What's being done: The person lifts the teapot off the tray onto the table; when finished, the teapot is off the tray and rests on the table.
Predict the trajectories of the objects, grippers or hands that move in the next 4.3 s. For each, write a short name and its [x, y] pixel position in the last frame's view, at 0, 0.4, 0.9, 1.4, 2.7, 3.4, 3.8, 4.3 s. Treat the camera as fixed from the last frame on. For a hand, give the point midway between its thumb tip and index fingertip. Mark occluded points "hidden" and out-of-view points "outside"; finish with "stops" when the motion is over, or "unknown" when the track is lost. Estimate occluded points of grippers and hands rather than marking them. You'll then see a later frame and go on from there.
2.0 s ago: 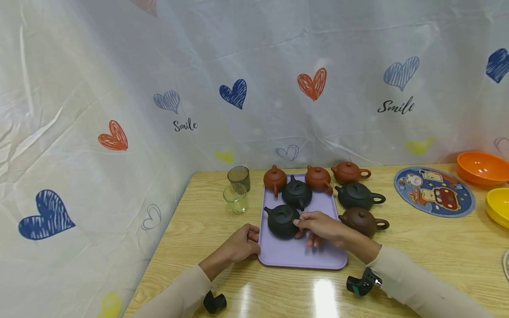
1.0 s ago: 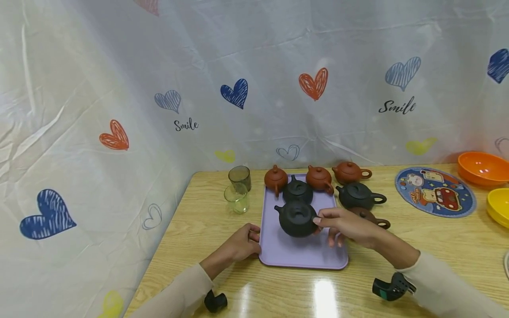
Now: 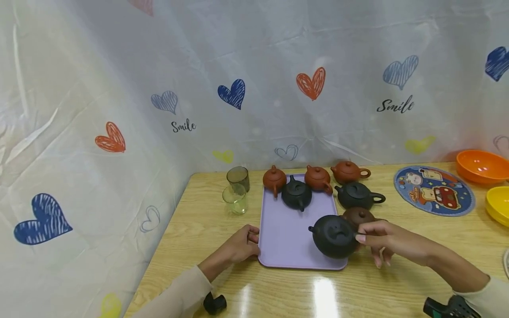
large black clay teapot: [335, 236] [350, 244] [365, 254] [372, 261] stops
right hand: [362, 242] [379, 252] [396, 261] [403, 267] unknown

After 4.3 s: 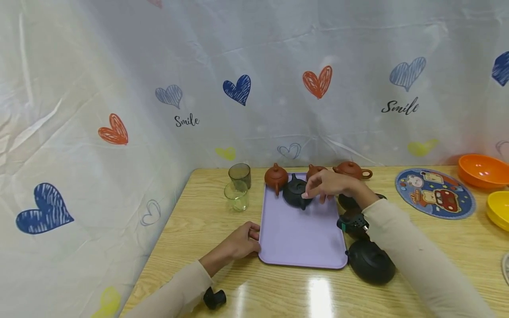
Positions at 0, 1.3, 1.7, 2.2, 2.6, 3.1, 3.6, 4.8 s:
small black clay teapot: [297, 193] [298, 195] [296, 204] [297, 204] [297, 204] [296, 202] [300, 206] hidden
right hand: [304, 196] [303, 195] [307, 199] [312, 208] [312, 210] [309, 205] [312, 203] unknown

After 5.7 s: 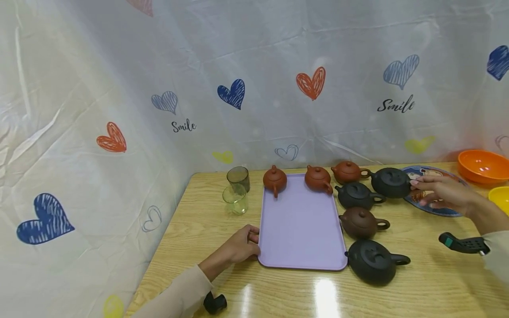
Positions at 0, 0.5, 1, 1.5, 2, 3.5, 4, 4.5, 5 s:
right hand: [410, 185] [402, 186] [401, 186] [401, 188] [402, 187] [320, 165] [284, 174] [275, 188] [271, 194]

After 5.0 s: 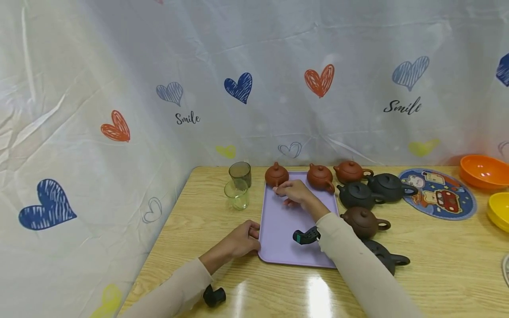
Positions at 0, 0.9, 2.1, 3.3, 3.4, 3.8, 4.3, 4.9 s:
red-brown clay teapot: [277, 176] [277, 176] [276, 176] [283, 155] [285, 154] [295, 152] [307, 156] [333, 165]
right hand: [273, 191] [275, 186] [278, 183] [289, 163] [291, 162] [304, 161] [319, 165] [346, 174]

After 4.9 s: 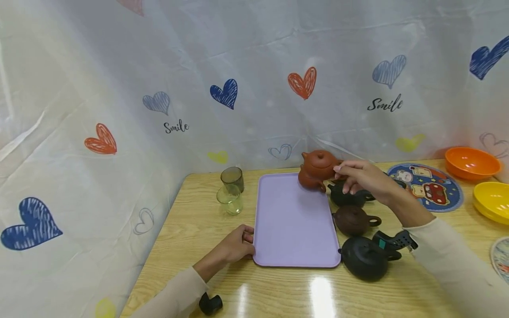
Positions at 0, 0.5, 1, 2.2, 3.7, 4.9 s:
red-brown clay teapot: [321, 164] [337, 173] [366, 186] [388, 208] [392, 207] [392, 207]
right hand: [333, 173] [357, 183] [392, 197] [414, 216] [418, 203] [322, 170]

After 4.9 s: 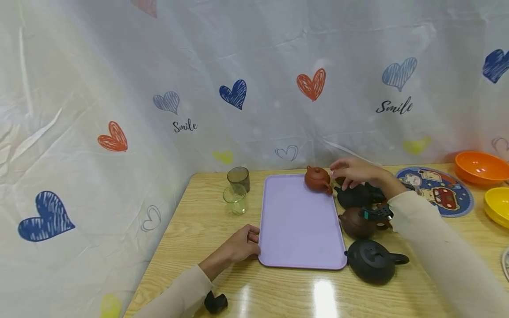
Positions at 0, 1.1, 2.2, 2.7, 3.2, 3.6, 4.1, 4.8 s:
small red-brown clay teapot: [317, 179] [314, 180] [300, 182] [297, 184] [296, 184] stops
right hand: [329, 171] [317, 177] [306, 183] [302, 183] [307, 188] [307, 193] [304, 190] [303, 189]

